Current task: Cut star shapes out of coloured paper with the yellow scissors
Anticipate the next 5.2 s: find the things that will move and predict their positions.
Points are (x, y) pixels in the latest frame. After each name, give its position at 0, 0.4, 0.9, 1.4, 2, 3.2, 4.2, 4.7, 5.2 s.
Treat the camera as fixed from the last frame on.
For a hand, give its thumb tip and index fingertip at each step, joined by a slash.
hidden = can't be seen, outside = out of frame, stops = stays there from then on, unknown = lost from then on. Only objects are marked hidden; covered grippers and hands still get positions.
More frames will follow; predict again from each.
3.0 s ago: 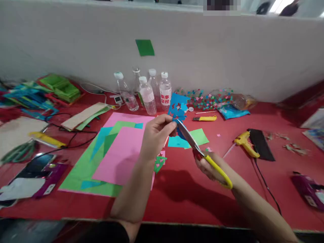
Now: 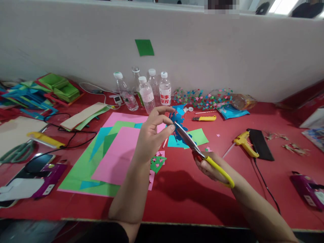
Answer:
yellow-handled scissors: (205, 157) (202, 156) (201, 156) (201, 156) (209, 143) (244, 140) (212, 146) (212, 148) (208, 149)
blue paper with star-shaped holes: (180, 123) (184, 128) (186, 129) (188, 128) (185, 131) (218, 134) (193, 146) (195, 144) (183, 137)
small blue paper star: hidden hidden hidden hidden (178, 118) (206, 153) hidden hidden hidden
left hand: (174, 125)/(173, 130) (175, 122)/(175, 127) (177, 124)/(176, 128) (178, 123)/(177, 126) (178, 122)/(176, 125) (204, 153)/(204, 157) (195, 150)/(191, 148) (195, 150)/(192, 149) (187, 143)/(182, 141)
right hand: (200, 163)/(204, 169) (194, 162)/(199, 172) (194, 160)/(200, 171) (191, 160)/(200, 169) (196, 149)/(202, 156) (226, 139)/(228, 142) (199, 151)/(204, 155) stops

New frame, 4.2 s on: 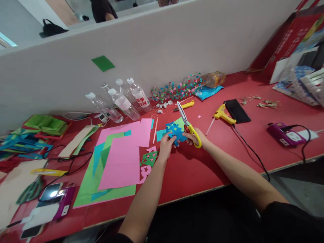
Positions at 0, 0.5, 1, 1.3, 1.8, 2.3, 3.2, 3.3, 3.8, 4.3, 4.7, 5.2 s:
yellow-handled scissors: (190, 126) (190, 128) (187, 130) (184, 137) (184, 140) (183, 141) (181, 142) stops
blue paper with star-shaped holes: (175, 132) (175, 130) (163, 127) (159, 127) (152, 126) stops
left hand: (177, 135)/(175, 135) (176, 134)/(175, 135) (167, 131)/(164, 131) (164, 130)/(160, 131) (158, 129)/(154, 130) (156, 131)/(153, 132) (156, 130)/(156, 132) (157, 130)/(157, 132) stops
right hand: (180, 134)/(186, 136) (179, 135)/(186, 138) (180, 135)/(187, 138) (178, 139)/(189, 139) (178, 145)/(191, 145) (178, 149)/(188, 150) (174, 147)/(183, 152) stops

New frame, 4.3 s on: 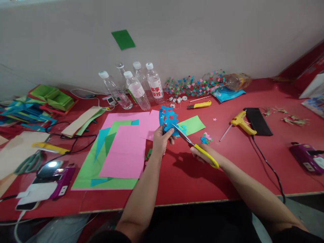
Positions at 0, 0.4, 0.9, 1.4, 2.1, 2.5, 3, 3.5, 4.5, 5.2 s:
left hand: (173, 128)/(172, 130) (173, 128)/(172, 129) (174, 128)/(172, 130) (174, 129)/(172, 130) (171, 127)/(170, 129) (172, 128)/(171, 129) (174, 127)/(173, 132) (175, 127)/(174, 132) (167, 125)/(166, 126) (168, 127)/(166, 126)

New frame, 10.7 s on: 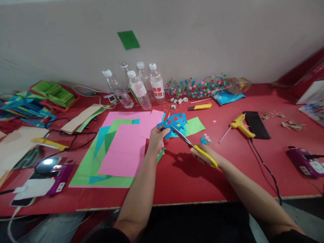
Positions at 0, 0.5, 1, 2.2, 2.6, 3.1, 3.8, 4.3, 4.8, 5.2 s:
right hand: (187, 150)/(197, 157) (185, 147)/(188, 158) (185, 147)/(189, 158) (183, 149)/(192, 159) (184, 149)/(190, 159) (186, 150)/(193, 158) stops

